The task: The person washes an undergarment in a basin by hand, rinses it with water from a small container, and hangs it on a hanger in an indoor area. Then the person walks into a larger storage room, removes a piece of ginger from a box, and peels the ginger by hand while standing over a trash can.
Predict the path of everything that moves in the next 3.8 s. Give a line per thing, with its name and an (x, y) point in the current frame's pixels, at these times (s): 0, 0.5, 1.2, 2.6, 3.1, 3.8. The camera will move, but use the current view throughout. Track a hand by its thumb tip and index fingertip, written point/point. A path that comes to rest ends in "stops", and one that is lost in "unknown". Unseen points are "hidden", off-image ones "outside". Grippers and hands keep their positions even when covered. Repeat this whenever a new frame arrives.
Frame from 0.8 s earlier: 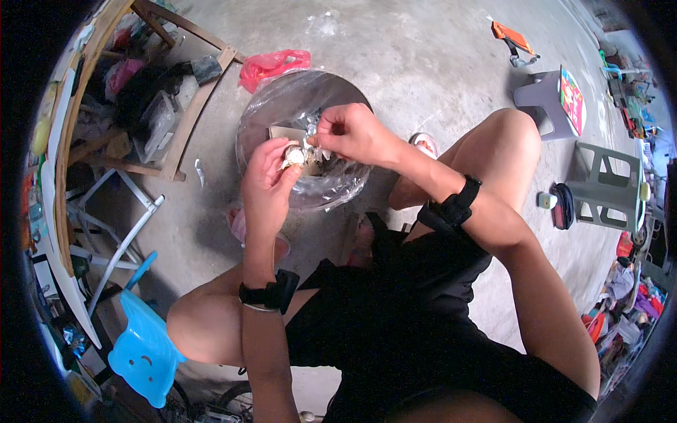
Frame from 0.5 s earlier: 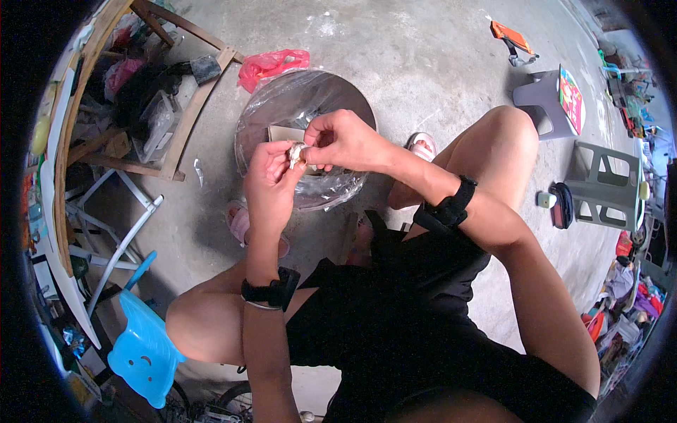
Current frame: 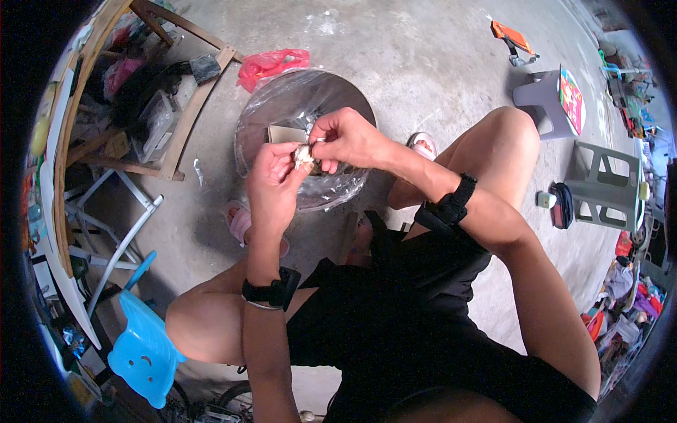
small white garlic bulb: (304, 158) (288, 156) (295, 158) (298, 155) (301, 157) (275, 150)
left hand: (306, 164)/(295, 146) (294, 159)/(285, 138) (304, 163)/(301, 141) (305, 161)/(301, 141) (306, 165)/(303, 144) (279, 156)/(270, 133)
right hand: (314, 152)/(314, 153) (320, 136)/(320, 140) (311, 156)/(315, 153) (310, 155)/(312, 148) (312, 154)/(316, 157) (326, 135)/(326, 143)

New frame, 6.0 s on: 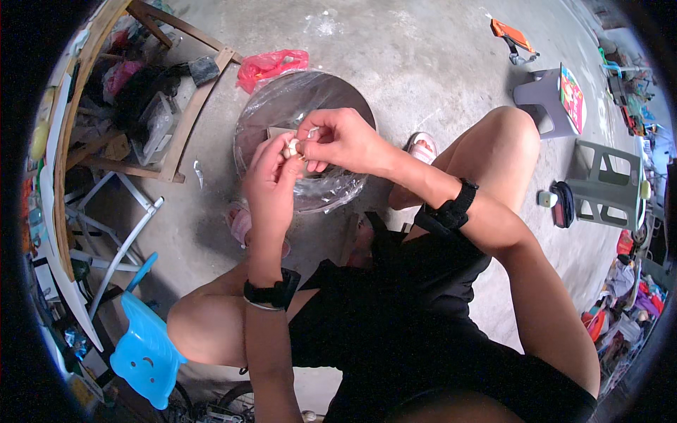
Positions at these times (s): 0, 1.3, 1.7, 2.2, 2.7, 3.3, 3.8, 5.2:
left hand: (298, 159)/(292, 137) (309, 163)/(305, 151) (294, 154)/(295, 138) (300, 156)/(297, 142) (301, 149)/(295, 130) (298, 150)/(294, 131) (289, 149)/(291, 139) (280, 147)/(293, 143)
right hand: (304, 148)/(303, 145) (309, 152)/(306, 159) (303, 132)/(300, 142) (296, 141)/(307, 145) (298, 133)/(302, 145) (295, 139)/(302, 146) (303, 153)/(301, 139) (300, 141)/(301, 139)

